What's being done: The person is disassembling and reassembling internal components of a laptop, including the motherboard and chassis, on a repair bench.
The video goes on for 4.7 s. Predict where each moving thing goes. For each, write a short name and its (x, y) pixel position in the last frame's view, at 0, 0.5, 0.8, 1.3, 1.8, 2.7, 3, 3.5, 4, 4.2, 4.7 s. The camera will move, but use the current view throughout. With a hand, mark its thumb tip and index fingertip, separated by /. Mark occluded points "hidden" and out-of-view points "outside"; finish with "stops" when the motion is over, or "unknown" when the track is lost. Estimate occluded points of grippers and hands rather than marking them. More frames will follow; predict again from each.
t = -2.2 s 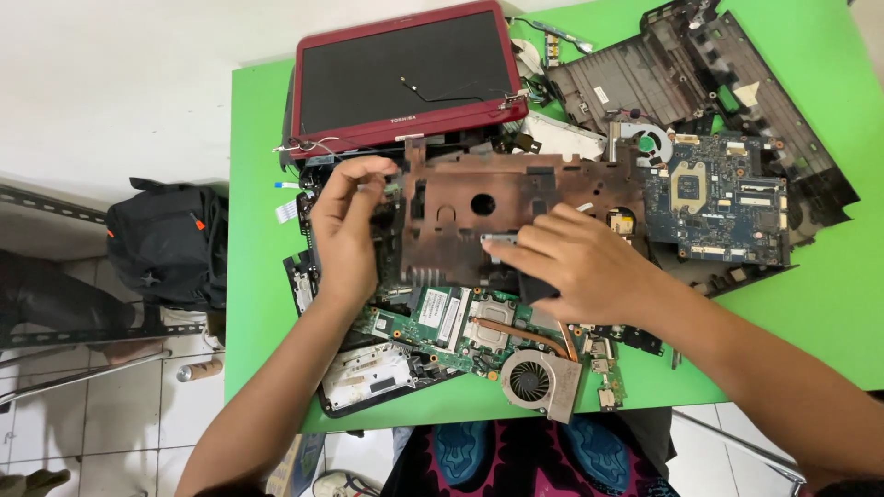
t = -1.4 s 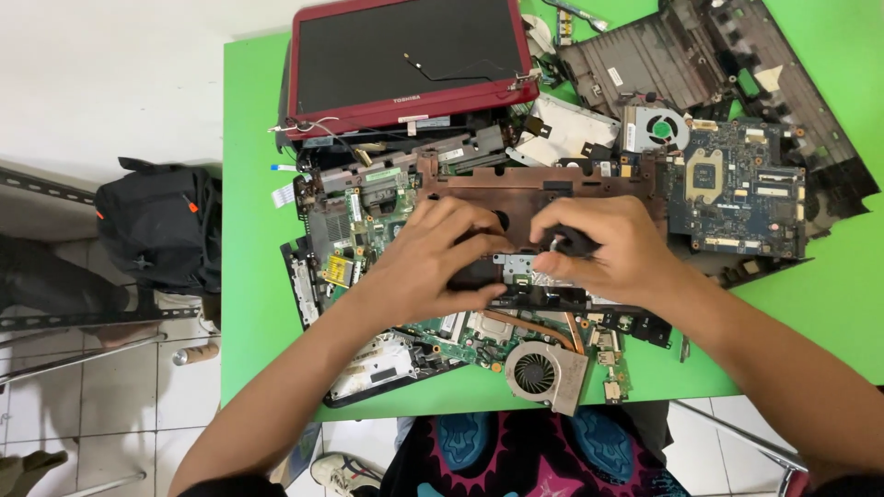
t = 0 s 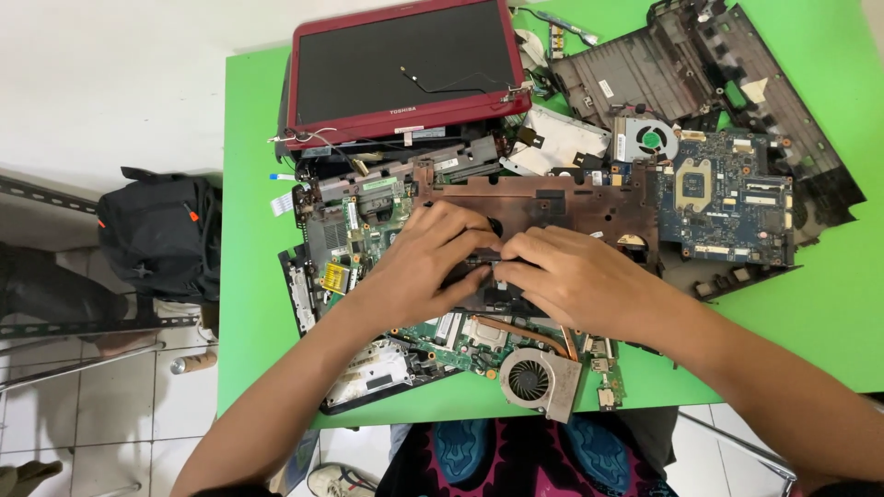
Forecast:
black-handled screwdriver: hidden hidden hidden hidden hidden (548, 276) (536, 275) (541, 263) (546, 249) (544, 248) (537, 277)
right hand: (517, 283)/(506, 278) (517, 287)/(505, 281) (514, 300)/(500, 293) (512, 288)/(504, 281) (510, 293)/(499, 288) (519, 278)/(513, 271) (509, 274)/(511, 268) (546, 213)/(521, 217) (514, 241)/(505, 230) (517, 238)/(502, 225) (509, 265)/(506, 263)

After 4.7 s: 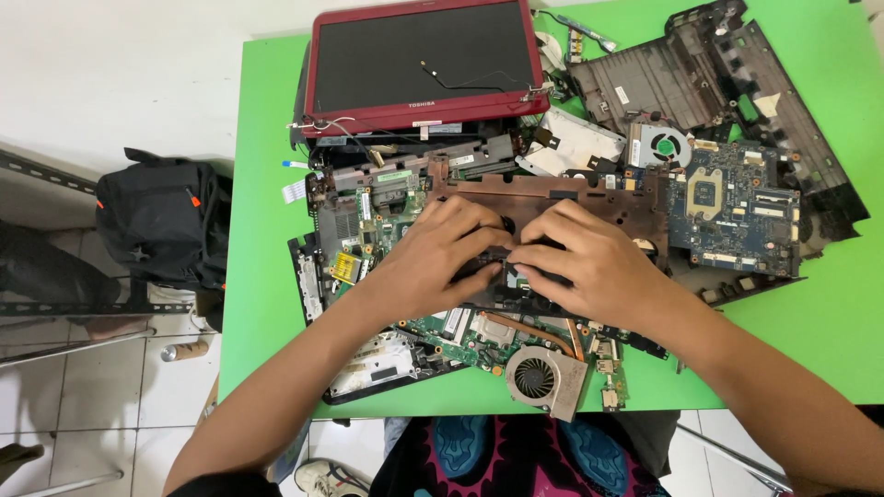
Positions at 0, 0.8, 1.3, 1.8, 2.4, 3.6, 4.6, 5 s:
black-handled screwdriver: (548, 276) (551, 282) (588, 241) (572, 265) (567, 276) (561, 302) (567, 288) (567, 282)
right hand: (521, 263)/(518, 260) (519, 280)/(515, 274) (551, 223)/(531, 219) (549, 274)/(538, 268) (547, 283)/(545, 275) (539, 311)/(539, 305) (546, 296)/(538, 292) (544, 291)/(540, 287)

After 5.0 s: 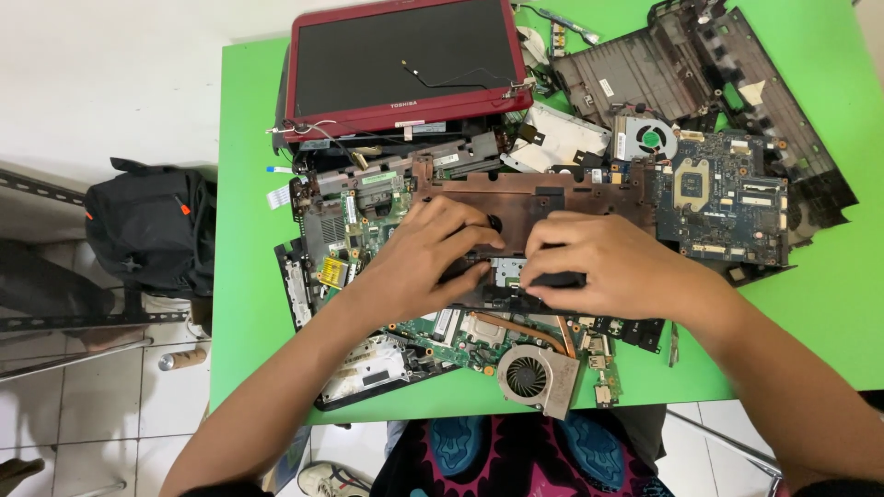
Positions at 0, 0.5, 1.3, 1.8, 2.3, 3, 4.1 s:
copper-colored laptop chassis panel: (530, 235) (530, 235) (509, 230) stops
black-handled screwdriver: (555, 280) (554, 273) (552, 266) (558, 258) (553, 253) stops
left hand: (488, 264)/(497, 245) (488, 265)/(496, 247) (484, 266)/(479, 236) (486, 267)/(495, 270) stops
right hand: (533, 290)/(528, 286) (530, 278)/(527, 273) (524, 270)/(528, 265) (530, 255)/(530, 252) (531, 249)/(531, 243) stops

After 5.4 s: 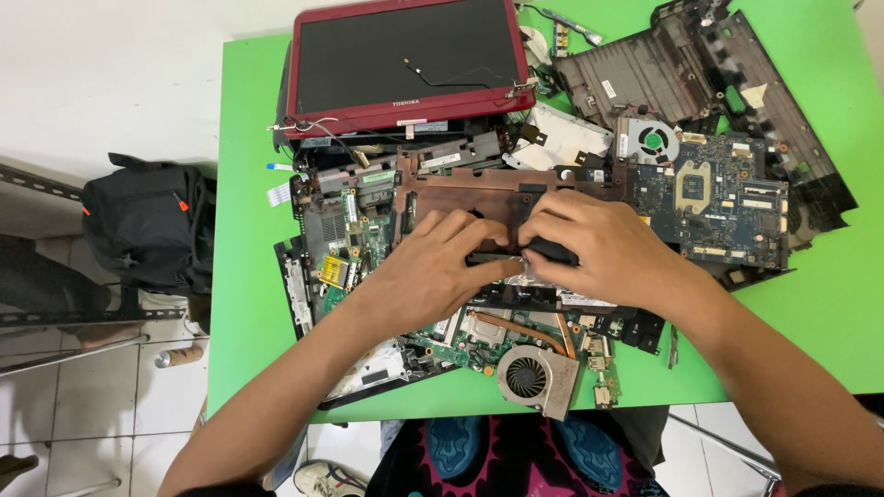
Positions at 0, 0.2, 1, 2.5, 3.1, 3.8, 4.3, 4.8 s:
black-handled screwdriver: (551, 251) (550, 251) (563, 271) (566, 269) (558, 265) (566, 271) (560, 265) (556, 278)
right hand: (528, 252)/(529, 244) (528, 253)/(528, 243) (533, 279)/(538, 271) (543, 274)/(544, 269) (537, 267)/(538, 262) (547, 282)/(537, 271) (543, 276)/(536, 258) (537, 285)/(532, 273)

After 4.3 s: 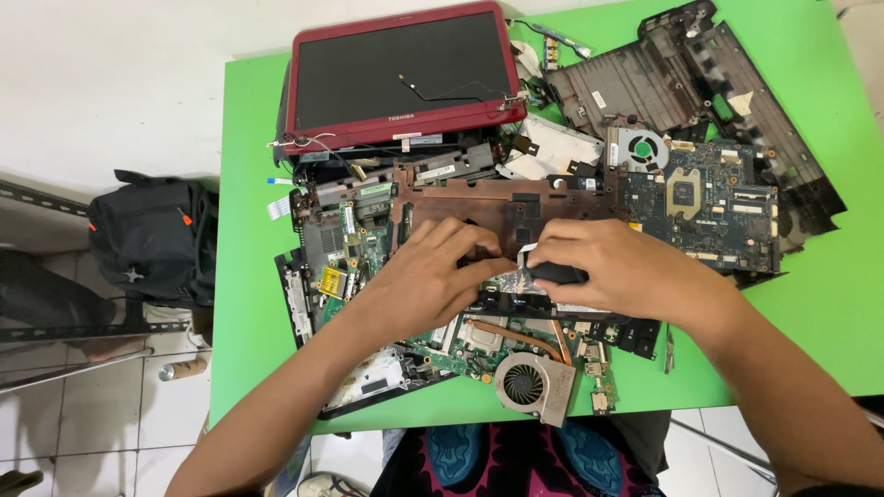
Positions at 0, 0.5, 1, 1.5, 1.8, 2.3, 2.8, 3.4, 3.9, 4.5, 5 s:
black-handled screwdriver: (555, 273) (552, 286) (553, 276) (543, 290) (545, 274) (550, 284) (552, 281) (556, 267) (547, 293) (546, 274) (543, 263)
left hand: (480, 276)/(505, 272) (479, 278)/(502, 273) (481, 278)/(501, 274) (472, 267)/(491, 267) (470, 264)/(479, 270) (471, 269)/(482, 272) (475, 269)/(493, 270) (485, 270)/(506, 269) (478, 262)/(490, 264) stops
right hand: (538, 284)/(532, 267) (533, 293)/(528, 282) (532, 277)/(526, 269) (519, 287)/(515, 280) (518, 266)/(517, 260) (521, 270)/(520, 265) (528, 275)/(522, 267) (525, 262)/(524, 258) (521, 286)/(519, 285) (516, 267)/(511, 258) (515, 278)/(508, 274)

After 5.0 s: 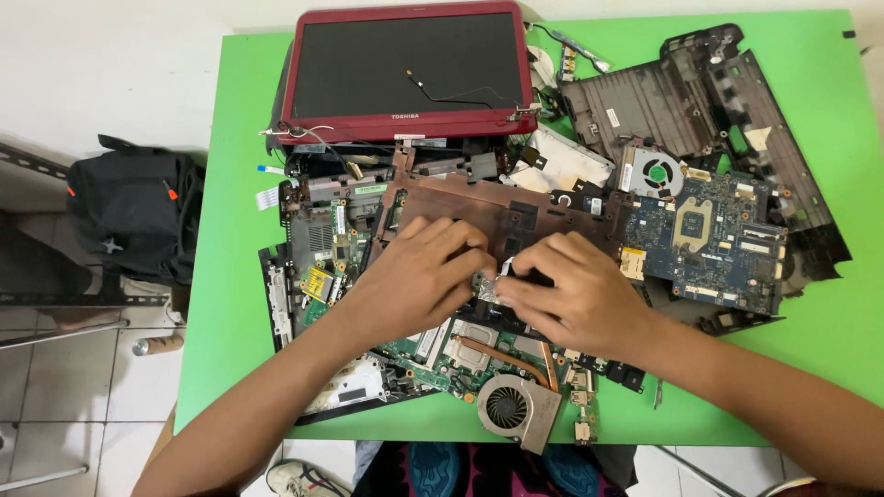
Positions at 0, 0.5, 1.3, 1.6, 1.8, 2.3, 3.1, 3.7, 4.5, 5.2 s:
copper-colored laptop chassis panel: (496, 247) (497, 246) (499, 246) (497, 244) (481, 236) (477, 230) (484, 234) (484, 234) (482, 232) (476, 243)
black-handled screwdriver: (537, 282) (542, 307) (552, 298) (559, 281) (575, 284) (555, 288) (550, 299) (548, 305) (562, 299) (563, 295)
left hand: (474, 273)/(480, 278) (472, 275)/(482, 277) (471, 274)/(482, 276) (469, 277)/(480, 276) (458, 274)/(463, 264) (454, 255)/(456, 255) (483, 278)/(465, 256) (483, 277)/(465, 259) (480, 274)/(461, 259) (484, 294)/(490, 288)
right hand: (507, 295)/(500, 289) (512, 326)/(508, 323) (520, 298)/(518, 291) (528, 273)/(524, 269) (538, 281)/(534, 275) (526, 281)/(520, 274) (522, 297)/(517, 291) (515, 299)/(515, 296) (536, 290)/(543, 291) (536, 286)/(541, 283)

